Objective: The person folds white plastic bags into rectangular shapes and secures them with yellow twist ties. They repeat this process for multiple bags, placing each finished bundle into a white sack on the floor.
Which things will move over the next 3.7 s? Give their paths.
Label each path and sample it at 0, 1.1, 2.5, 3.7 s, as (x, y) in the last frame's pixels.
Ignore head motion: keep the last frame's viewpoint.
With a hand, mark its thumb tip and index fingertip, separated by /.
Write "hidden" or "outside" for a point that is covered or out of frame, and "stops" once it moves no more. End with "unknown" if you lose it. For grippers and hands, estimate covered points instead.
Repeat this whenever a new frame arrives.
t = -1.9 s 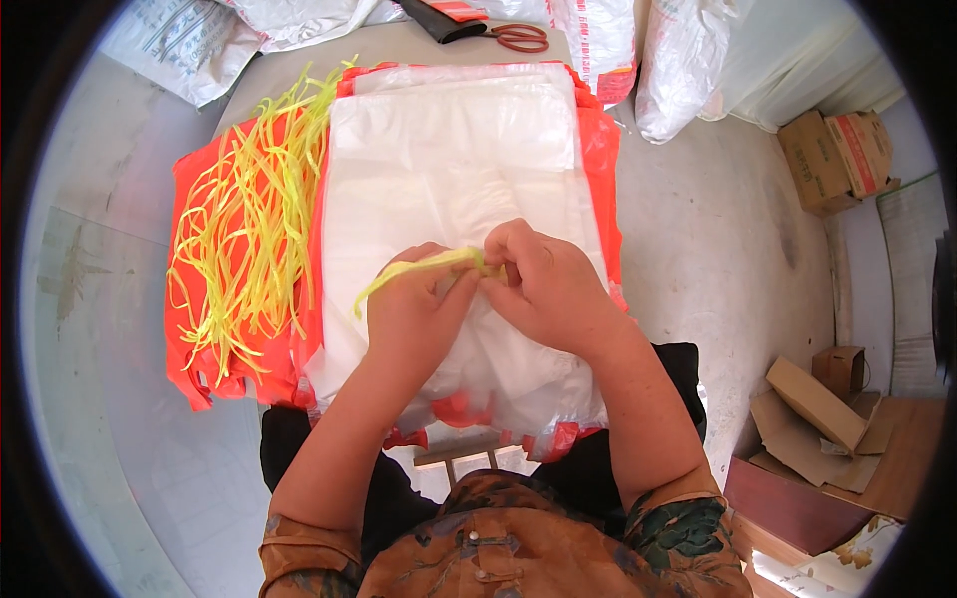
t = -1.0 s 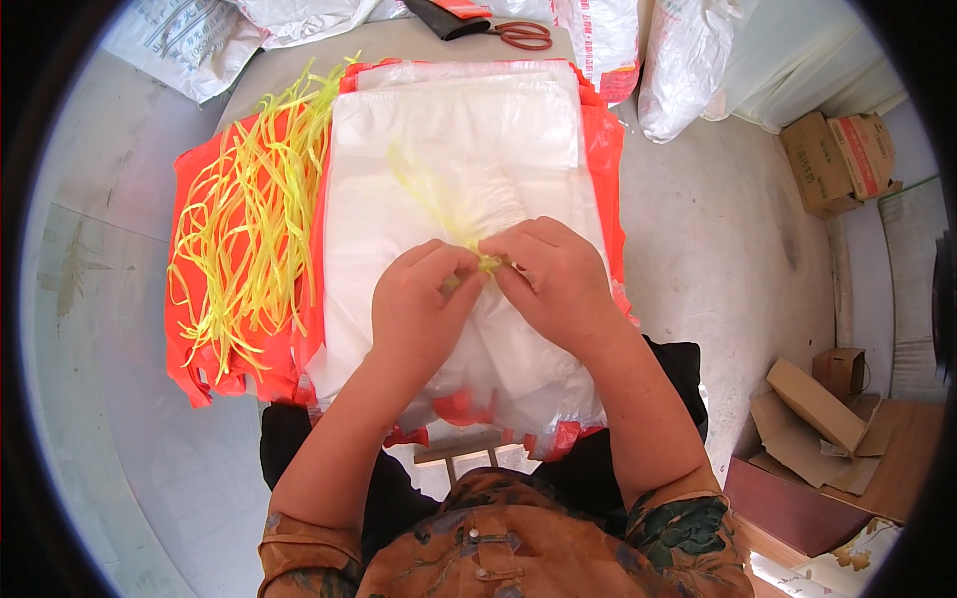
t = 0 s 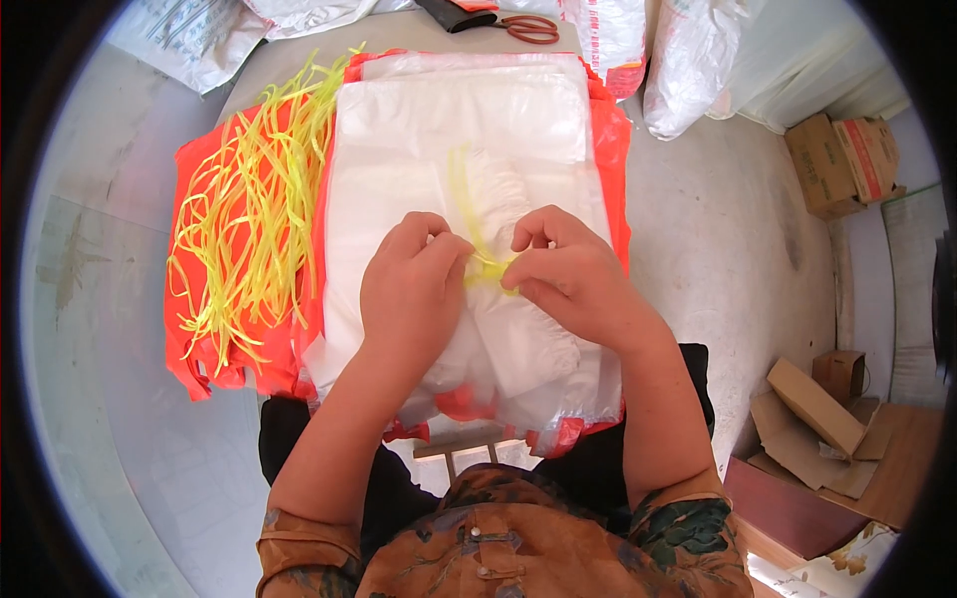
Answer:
yellow twist tie: (487, 268) (483, 249) (496, 268) (488, 272)
left hand: (454, 259)/(459, 251) (458, 269)/(465, 260) (477, 281)/(491, 262) (464, 277)/(480, 267)
right hand: (525, 287)/(514, 283) (548, 252)/(542, 186) (532, 235)/(563, 168) (514, 258)/(531, 185)

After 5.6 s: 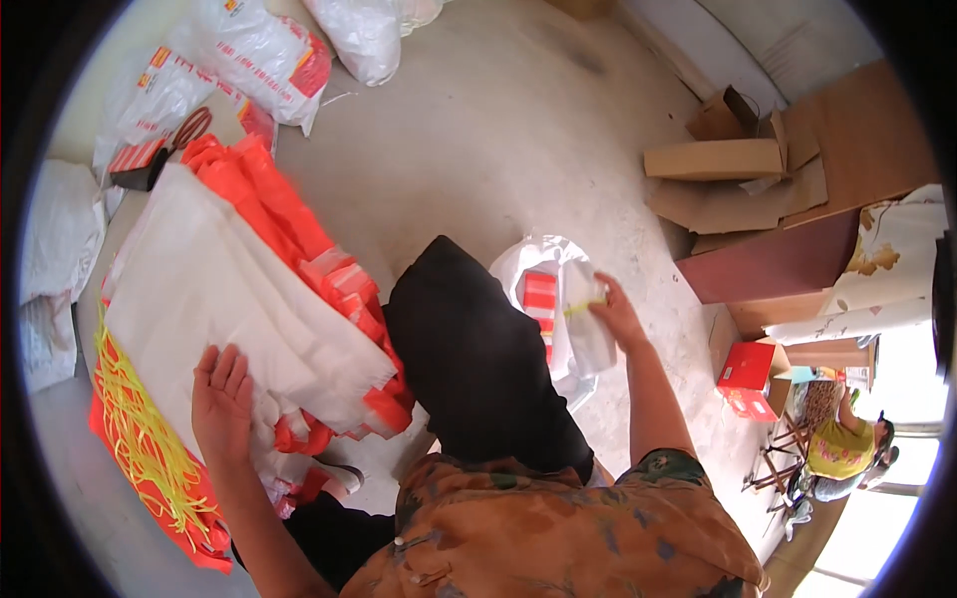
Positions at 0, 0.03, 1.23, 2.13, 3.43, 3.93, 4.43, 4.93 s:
folded white plastic bag bundle: (586, 314) (577, 322) (526, 328) (525, 341) hidden hidden hidden hidden
yellow twist tie: (577, 309) (570, 318) (529, 332) (522, 342) hidden hidden hidden hidden
batch of white plastic bags: hidden hidden hidden hidden (203, 343) (189, 361) (185, 361) (174, 372)
left hand: (197, 368)/(215, 345) (196, 369)/(212, 347) (188, 381)/(197, 362) (180, 407)/(186, 380) (216, 418)/(193, 378) (208, 401)/(185, 370) (157, 415)/(159, 391) (147, 433)/(155, 405)
right hand: (590, 308)/(594, 274) (584, 316)/(588, 283) (518, 363)/(518, 354) (535, 337)/(534, 330) (266, 327)/(217, 304) (276, 400)/(242, 402) (233, 373)/(232, 375) (220, 355)/(216, 359)

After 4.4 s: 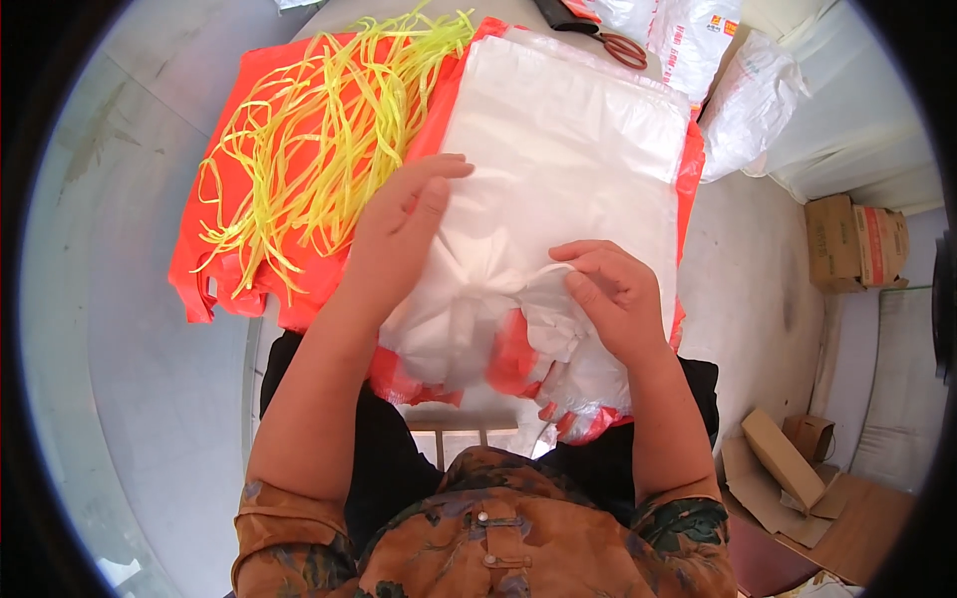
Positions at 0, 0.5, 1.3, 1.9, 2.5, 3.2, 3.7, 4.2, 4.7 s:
left hand: (446, 184)/(465, 171) (399, 170)/(428, 166) (427, 283)/(417, 216) (375, 225)/(410, 213) (359, 217)/(418, 222) (351, 221)/(422, 205) (421, 300)/(391, 211) (387, 326)/(391, 230) (463, 264)/(462, 219)
right hand: (571, 281)/(565, 279) (588, 261)/(576, 254) (588, 254)/(576, 251) (587, 257)/(574, 254) (583, 254)/(572, 252) (593, 252)/(577, 248) (587, 258)/(572, 255) (535, 322)/(531, 321) (536, 348)/(518, 340)

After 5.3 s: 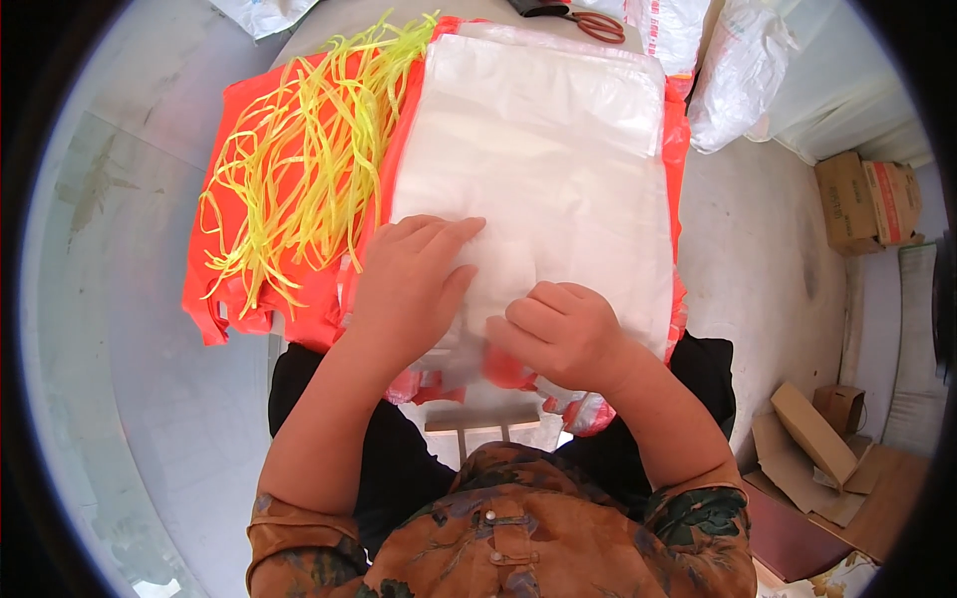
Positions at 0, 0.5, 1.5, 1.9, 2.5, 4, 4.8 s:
left hand: (463, 268)/(476, 228) (460, 275)/(491, 250) (479, 281)/(483, 279) (474, 273)/(483, 269) (472, 305)/(491, 290) (479, 318)/(500, 305) (486, 305)/(490, 294)
right hand: (525, 337)/(502, 325) (518, 318)/(506, 309) (635, 257)/(624, 232) (627, 325)/(597, 275) (630, 365)/(585, 351) (525, 263)/(512, 207) (518, 263)/(504, 219)

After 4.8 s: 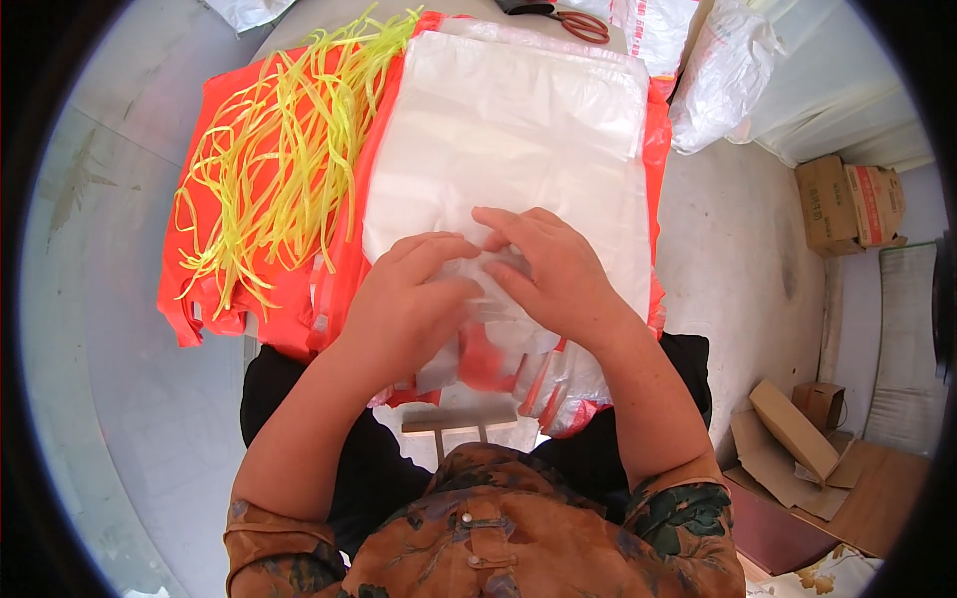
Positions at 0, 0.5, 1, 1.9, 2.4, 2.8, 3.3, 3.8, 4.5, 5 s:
left hand: (462, 307)/(466, 296) (469, 285)/(468, 269) (448, 308)/(467, 277) (444, 289)/(477, 257) (434, 282)/(468, 251) (436, 275)/(463, 246) (428, 309)/(441, 269) (428, 243)/(417, 238) (416, 214)/(400, 188) (401, 225)/(398, 201)
right hand: (495, 263)/(481, 218) (495, 324)/(491, 318) (499, 304)/(497, 291) (500, 305)/(495, 286) (512, 301)/(497, 269) (522, 284)/(503, 255) (547, 309)/(517, 278) (545, 237)/(542, 224) (595, 247)/(597, 217) (596, 236)/(598, 215)

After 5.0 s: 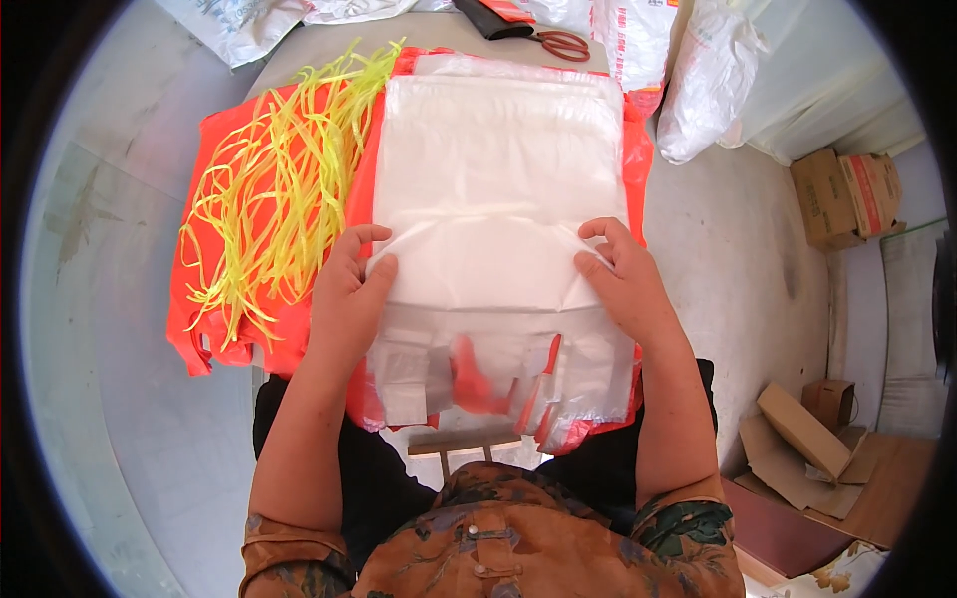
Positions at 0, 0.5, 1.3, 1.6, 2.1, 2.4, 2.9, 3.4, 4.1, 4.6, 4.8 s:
batch of white plastic bags: (492, 232) (491, 235) (494, 243) (493, 246) (501, 257) (507, 266) (509, 236) (504, 237) (498, 245) stops
left hand: (391, 260)/(387, 237) (392, 259)/(387, 240) (393, 256)/(391, 239) (386, 251)/(385, 233) (402, 305)/(402, 242) (401, 293)/(411, 273) (411, 232)/(381, 193) (411, 232)/(375, 185) (465, 294)/(480, 236) (441, 275)/(464, 232) (434, 268)/(455, 231)
right hand: (579, 259)/(582, 237) (581, 259)/(583, 242) (603, 320)/(592, 280) (607, 304)/(585, 270) (614, 284)/(596, 258) (610, 284)/(610, 270) (612, 216)/(608, 208) (603, 215)/(614, 184) (536, 285)/(507, 234) (532, 270)/(510, 239) (570, 261)/(554, 229)

